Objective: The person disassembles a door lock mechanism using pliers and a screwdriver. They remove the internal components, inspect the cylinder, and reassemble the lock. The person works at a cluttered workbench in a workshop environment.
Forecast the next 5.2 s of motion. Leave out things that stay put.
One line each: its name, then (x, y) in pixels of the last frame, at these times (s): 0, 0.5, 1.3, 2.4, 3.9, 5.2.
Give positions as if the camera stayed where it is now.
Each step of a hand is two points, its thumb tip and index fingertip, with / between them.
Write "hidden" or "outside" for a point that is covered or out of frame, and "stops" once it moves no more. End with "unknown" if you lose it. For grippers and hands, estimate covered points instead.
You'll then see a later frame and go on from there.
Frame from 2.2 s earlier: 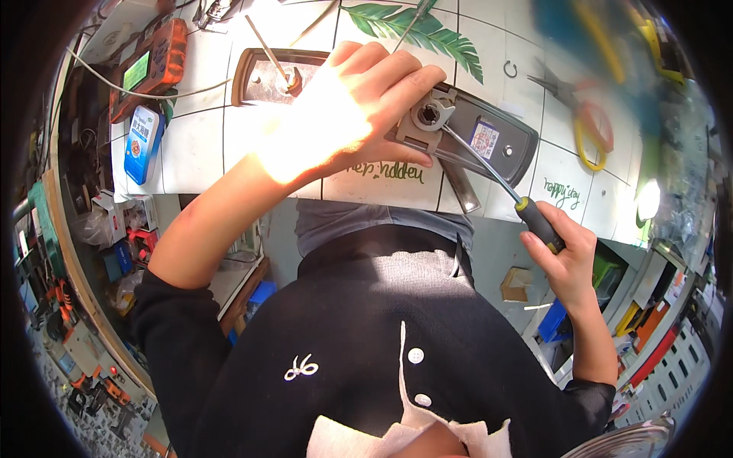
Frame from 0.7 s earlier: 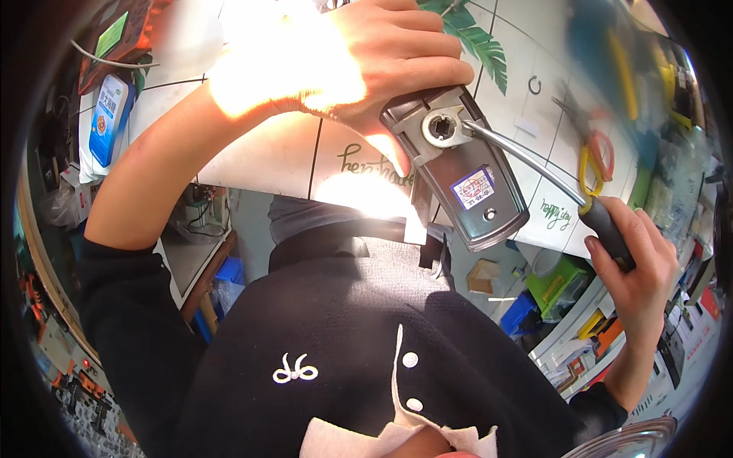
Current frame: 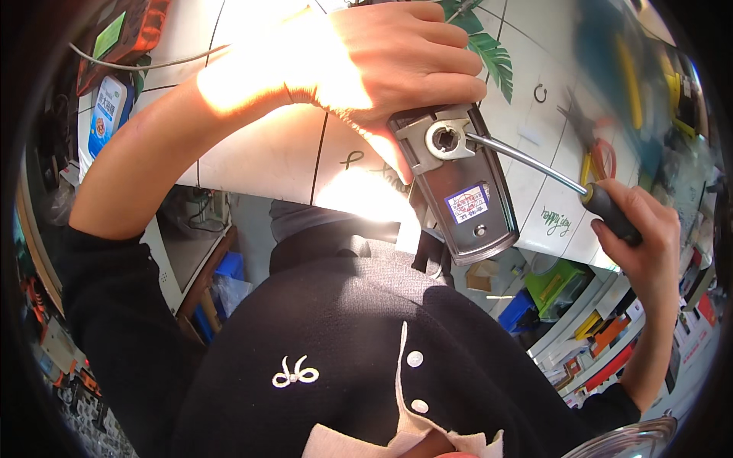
dark metal door lock plate with handle: (424, 92) (427, 91) (396, 99) (398, 119) (401, 123) (480, 169)
large screwdriver with black and yellow handle: (569, 183) (552, 184) (543, 235) (528, 240) (519, 236) (546, 240)
silver cam washer: (447, 139) (451, 135) (463, 118) (463, 134) (462, 148) (486, 121)
left hand: (428, 158)/(456, 86) (407, 168)/(477, 90) (429, 172)/(437, 74) (447, 188)/(479, 98) (437, 194)/(491, 117) (485, 153)/(475, 136)
right hand: (600, 225)/(603, 187) (571, 225)/(579, 194) (551, 291)/(571, 259) (515, 290)/(547, 263) (521, 285)/(544, 256) (543, 298)/(565, 271)

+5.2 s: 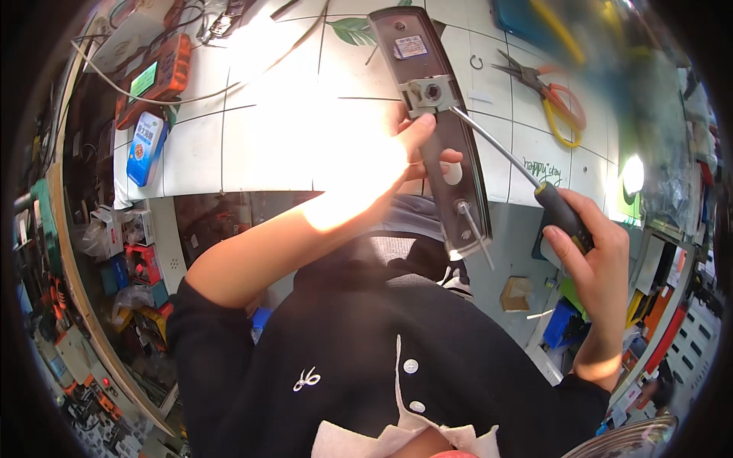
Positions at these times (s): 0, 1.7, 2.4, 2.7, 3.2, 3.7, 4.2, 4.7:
dark metal door lock plate with handle: (443, 132) (453, 126) (457, 121) (459, 121) (460, 144) (462, 136) stops
large screwdriver with black and yellow handle: (527, 174) (499, 182) (505, 182) (509, 192) (517, 217) (499, 220) (489, 226) (490, 224)
silver cam washer: (432, 92) (443, 102) (445, 97) (449, 91) (439, 130) stops
left hand: (434, 109)/(435, 113) (426, 98)/(452, 80) (411, 93)/(456, 71) (428, 82)/(444, 72) (414, 133)/(456, 88) (428, 152)/(440, 96) stops
right hand: (548, 231)/(559, 198) (508, 242)/(522, 199) (513, 236)/(531, 192) (517, 246)/(535, 201) (529, 271)/(541, 231) (511, 272)/(523, 236) (505, 291)/(515, 256) (492, 287)/(514, 243)

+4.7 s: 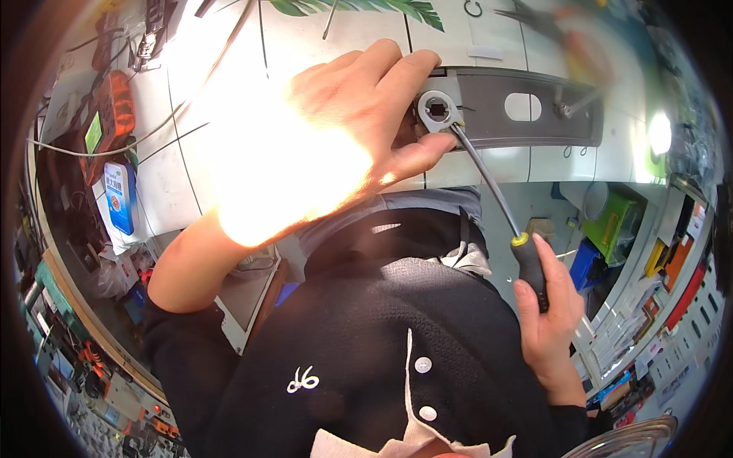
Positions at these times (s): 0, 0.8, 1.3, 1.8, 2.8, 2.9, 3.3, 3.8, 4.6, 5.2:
dark metal door lock plate with handle: (472, 109) (467, 103) (487, 101) (488, 102) (508, 81) (500, 56) (432, 1) (578, 34) (623, 110) (622, 136)
large screwdriver with black and yellow handle: (510, 218) (486, 193) (503, 180) (524, 191) (670, 211) (633, 205) (525, 103) (538, 87) stops
silver cam washer: (438, 110) (426, 93) (458, 98) (461, 98) (443, 81) (422, 64) (496, 37) stops
left hand: (428, 139)/(435, 64) (384, 118)/(426, 28) (381, 127)/(391, 66) (382, 124)/(391, 64) (375, 129)/(388, 54) (373, 120)/(385, 34) (374, 125)/(380, 9) (462, 134)/(464, 10) (519, 204)/(522, 36) (514, 201)/(529, 47)
right hand: (513, 281)/(536, 235) (493, 251)/(509, 217) (531, 255)/(542, 208) (539, 254)/(555, 210) (625, 244)/(648, 214) (602, 226)/(629, 203) (564, 153)/(575, 116) (495, 103)/(506, 65) (531, 156)/(550, 97) (558, 137)/(520, 96)

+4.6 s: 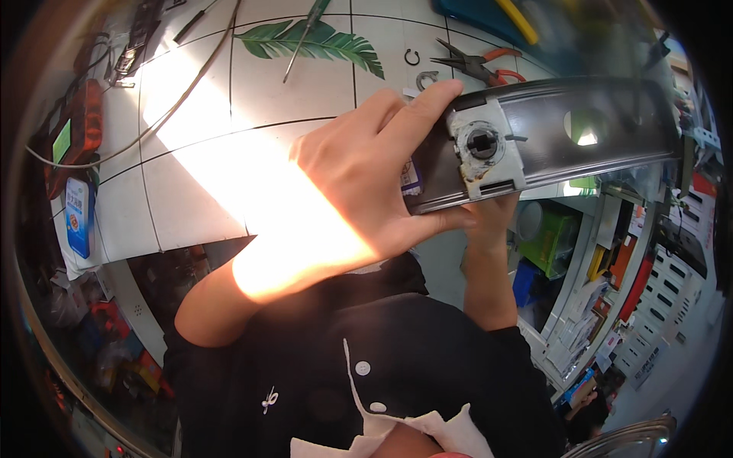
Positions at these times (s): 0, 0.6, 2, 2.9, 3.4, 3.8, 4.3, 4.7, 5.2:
dark metal door lock plate with handle: (536, 134) (538, 156) (532, 195) (526, 180) (511, 200) (460, 175) (459, 162) (468, 152) (443, 144)
left hand: (445, 223)/(448, 84) (442, 221)/(452, 93) (421, 216)/(450, 116) (435, 231)/(444, 116) (412, 208)/(437, 127) (363, 187)/(372, 113) (362, 183)/(378, 104) (363, 181)/(384, 96) (364, 250)/(341, 114)
right hand: (456, 182)/(472, 131) (482, 165)/(448, 133) unknown

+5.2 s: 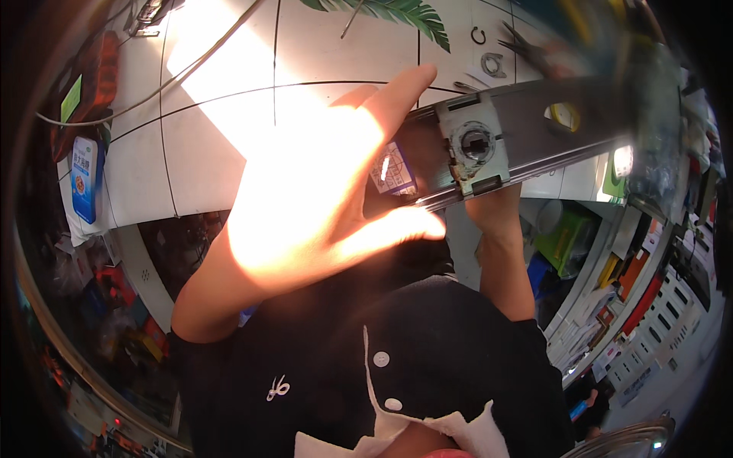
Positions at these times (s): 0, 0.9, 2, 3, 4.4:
dark metal door lock plate with handle: (510, 132) (371, 64) (258, 68) (248, 97) (341, 58)
large screwdriver with black and yellow handle: (472, 89) (522, 121) (528, 119) stops
small green-handled screwdriver: (354, 14) (354, 14) (354, 14) outside (423, 154)
left hand: (416, 232)/(413, 80) (339, 196)/(285, 107) (260, 219)/(214, 149) (304, 235)/(238, 148) (367, 215)/(349, 110)
right hand: (446, 162)/(436, 141) (541, 141)/(549, 116) (506, 76)/(511, 60) (408, 9)/outside (436, 196)/(424, 166)

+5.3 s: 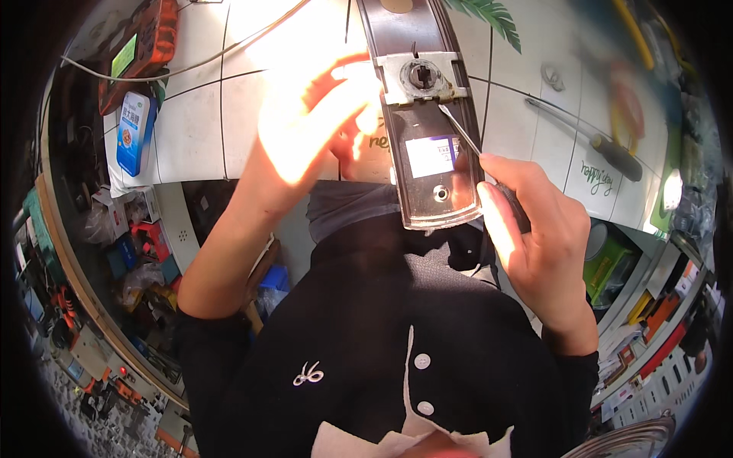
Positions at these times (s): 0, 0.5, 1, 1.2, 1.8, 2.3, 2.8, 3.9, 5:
dark metal door lock plate with handle: (415, 55) (450, 56) (435, 114) (425, 114) (392, 79) stops
small green-handled screwdriver: (487, 164) (517, 182) (549, 171) (551, 168) outside stops
left hand: (356, 105)/(353, 57) (455, 41)/(457, 31) (422, 119)/(445, 65) (413, 164)/(430, 62) (390, 114)/(409, 32) (408, 112)/(419, 57) (397, 115)/(421, 49) (397, 126)/(395, 28) (399, 114)/(389, 38)
right hand: (491, 193)/(487, 167) (526, 212)/(522, 182) (562, 198)/(553, 166) (565, 194)/(554, 167) outside unknown

